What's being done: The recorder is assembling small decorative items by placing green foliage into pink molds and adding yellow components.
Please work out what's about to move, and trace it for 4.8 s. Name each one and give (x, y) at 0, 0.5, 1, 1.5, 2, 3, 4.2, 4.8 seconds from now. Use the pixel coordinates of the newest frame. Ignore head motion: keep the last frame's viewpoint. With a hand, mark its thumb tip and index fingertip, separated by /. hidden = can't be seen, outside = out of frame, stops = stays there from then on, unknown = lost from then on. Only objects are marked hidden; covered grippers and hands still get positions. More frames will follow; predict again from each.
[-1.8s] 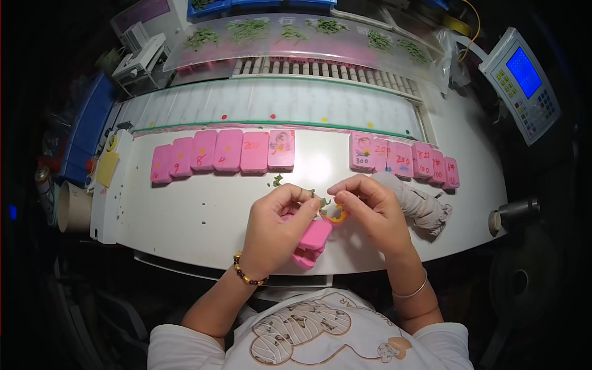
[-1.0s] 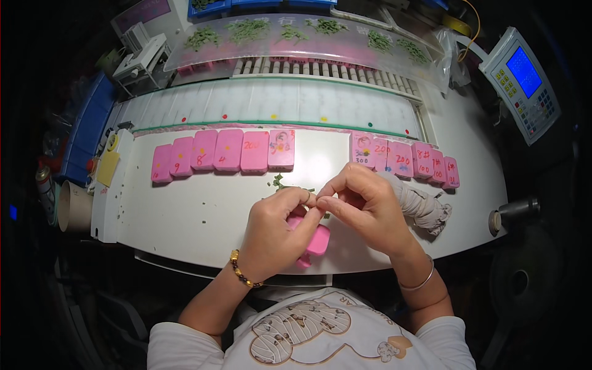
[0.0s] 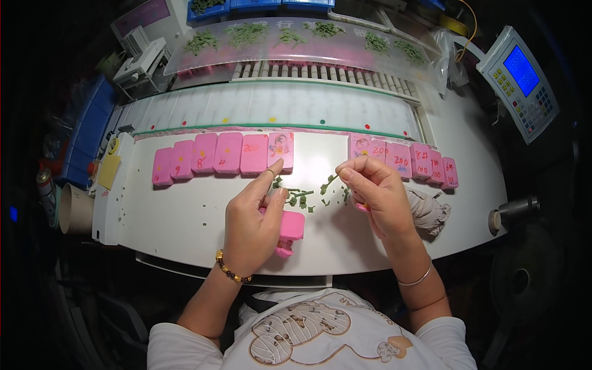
pink rubber mold: (289, 229) (299, 245) (298, 249) (240, 241) (65, 225) (312, 214) (307, 221) (294, 248)
pink and yellow mold insert: (362, 207) (359, 212) (354, 215) (328, 227) (318, 234) (312, 216) (323, 231) hidden
green sprig: (329, 182) (319, 192) (315, 193) (239, 190) hidden hidden hidden hidden
gray cloth powder pouch: (424, 209) (424, 209) (424, 209) (424, 209) (424, 209) (424, 209) (355, 197) (299, 221)
left hand: (277, 195)/(279, 176) (296, 200)/(307, 197) (298, 198)/(310, 202) (230, 199)/(233, 200) (51, 195)/(53, 196) (288, 175)/(322, 187) (278, 174)/(319, 184) (254, 175)/(308, 182)
right hand: (344, 172)/(339, 172) (340, 178)/(331, 175) (335, 183)/(324, 181) (311, 197)/(306, 187) (325, 219)/(319, 209) (324, 244)/(312, 223) (364, 215)/(353, 180) (331, 236)/(295, 211)

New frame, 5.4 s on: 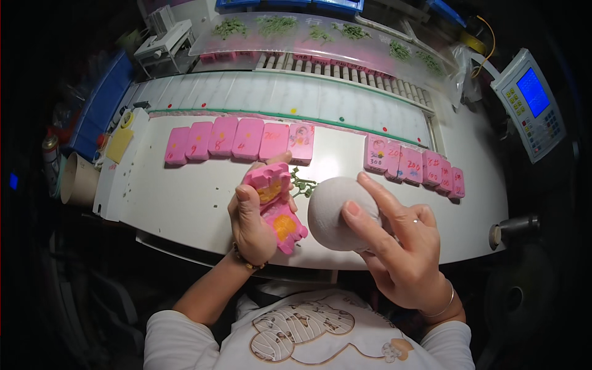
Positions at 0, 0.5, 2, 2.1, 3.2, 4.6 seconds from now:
pink rubber mold: (276, 205) (257, 205) (315, 240) (315, 239) (340, 219) (338, 216)
pink and yellow mold insert: hidden hidden (315, 218) (315, 217) (340, 211) (338, 213)
gray cloth powder pouch: (342, 215) (347, 220) (414, 225) stops
left hand: (234, 188)/(283, 159) (207, 178)/(260, 157) (288, 192)/(325, 205) (290, 192)/(327, 207) (328, 208)/(336, 200) (324, 212)/(327, 201)
right hand: (366, 248)/(342, 210) (368, 242)/(344, 212) (329, 227)/(334, 214) (329, 227)/(335, 213) (349, 211)/(355, 200) (341, 224)/(347, 201)

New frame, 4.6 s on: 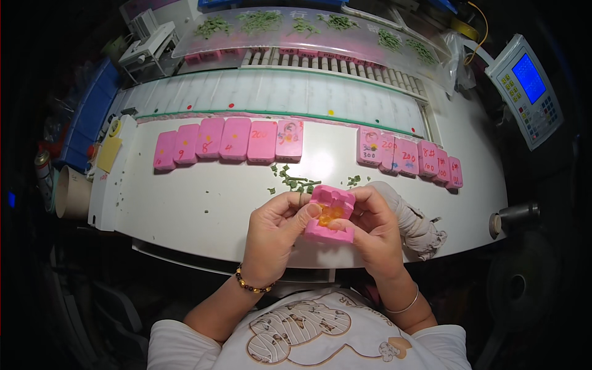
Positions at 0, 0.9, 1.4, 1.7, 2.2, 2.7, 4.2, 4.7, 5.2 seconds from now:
pink rubber mold: (330, 215) (333, 220) (330, 227) (328, 227) (324, 234) (322, 233) (330, 221) (324, 221) (340, 202)
pink and yellow mold insert: (330, 212) (332, 214) (329, 213) (326, 215) (321, 223) (321, 221) hidden hidden hidden
left hand: (316, 212)/(319, 200) (321, 218)/(321, 195) (317, 225)/(316, 196) (316, 227)/(314, 198) (319, 235)/(316, 207) (316, 232)/(311, 201) (318, 226)/(311, 207) (314, 222)/(316, 207) (310, 215)/(328, 184)
right hand: (334, 223)/(339, 199) (336, 218)/(342, 198) (334, 227)/(337, 207) (333, 231)/(336, 208) (334, 234)/(337, 207) (339, 232)/(339, 208) (331, 234)/(338, 215) (328, 233)/(334, 213) (343, 214)/(346, 192)

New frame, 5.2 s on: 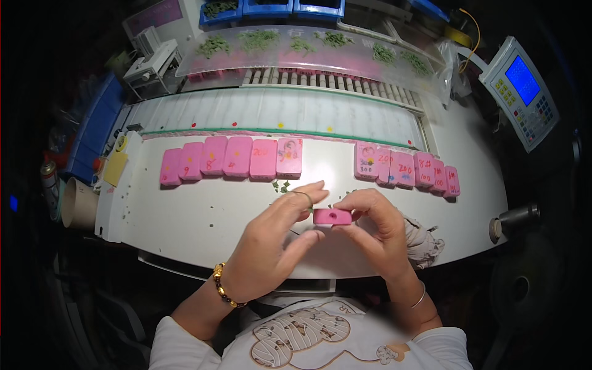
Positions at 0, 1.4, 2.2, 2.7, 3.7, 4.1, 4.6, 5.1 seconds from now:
pink rubber mold: (332, 217) (217, 104) (185, 85) (185, 85) (185, 85) (185, 85) (185, 85) hidden
pink rubber mold: hidden hidden hidden hidden hidden hidden (358, 122) (320, 184)
pink rubber mold with black band: hidden hidden hidden hidden hidden (365, 78) (342, 121) (301, 185)
left hand: (309, 228)/(326, 199) (229, 123)/(220, 115) (236, 115)/(224, 101) (286, 216)/(288, 199) (254, 247)/(247, 232) (255, 248)/(247, 233) (254, 244)/(249, 231) (257, 240)/(253, 230)
right hand: (341, 227)/(343, 206) (347, 211)/(349, 185) (427, 189)/(427, 177) (447, 185)/(455, 168) (349, 78)/(358, 64) (356, 92)/(371, 77) (338, 144)/(354, 107) (305, 211)/(319, 164)

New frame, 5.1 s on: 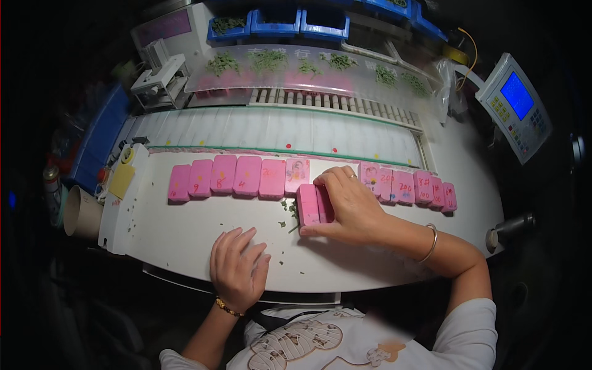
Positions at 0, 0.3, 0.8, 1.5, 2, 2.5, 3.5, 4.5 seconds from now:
pink rubber mold: (325, 203) (331, 208) (335, 241) (354, 244) (352, 252) (336, 252) (330, 253) (306, 270)
left hand: (265, 257)/(261, 247) (265, 255)/(263, 243) (332, 257)/(333, 232) (339, 255)/(334, 248) (330, 254)/(344, 263) (335, 275)/(316, 254) (327, 269)/(314, 229) (300, 240)/(298, 246)
right hand: (311, 229)/(324, 184) (334, 235)/(330, 183) (336, 269)/(346, 215) (349, 257)/(348, 215) (350, 258)/(338, 232) (345, 263)/(333, 230) (332, 273)/(340, 241) (319, 264)/(313, 249)

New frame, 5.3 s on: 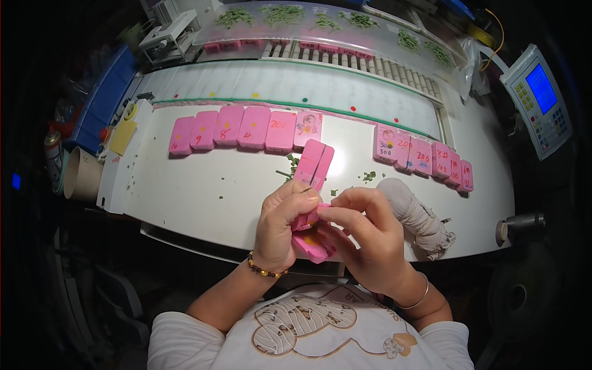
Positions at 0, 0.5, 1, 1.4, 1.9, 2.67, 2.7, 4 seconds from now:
pink rubber mold: (311, 231) (312, 232) (301, 218) (312, 242) (314, 238) (329, 241) (329, 241) (329, 231)
pink and yellow mold insert: (314, 215) (314, 215) (347, 197) (336, 220) (336, 214) (335, 211) (335, 211) (332, 198)
green sprig: hidden hidden (350, 200) (335, 212) (336, 205) (340, 199) (340, 199) (322, 181)
left hand: (307, 196)/(306, 205) (297, 191)/(307, 189) (290, 172)/(300, 181) (326, 209)/(325, 203) (322, 204)/(320, 203) (316, 196)/(316, 196) (315, 195)/(316, 196) (302, 183)/(309, 185)
right hand: (327, 230)/(328, 210) (328, 237)/(335, 231) (360, 201)/(365, 193) (343, 206)/(346, 193) (349, 202)/(350, 200) (363, 197)/(353, 196) (363, 197)/(353, 196) (370, 187)/(359, 190)

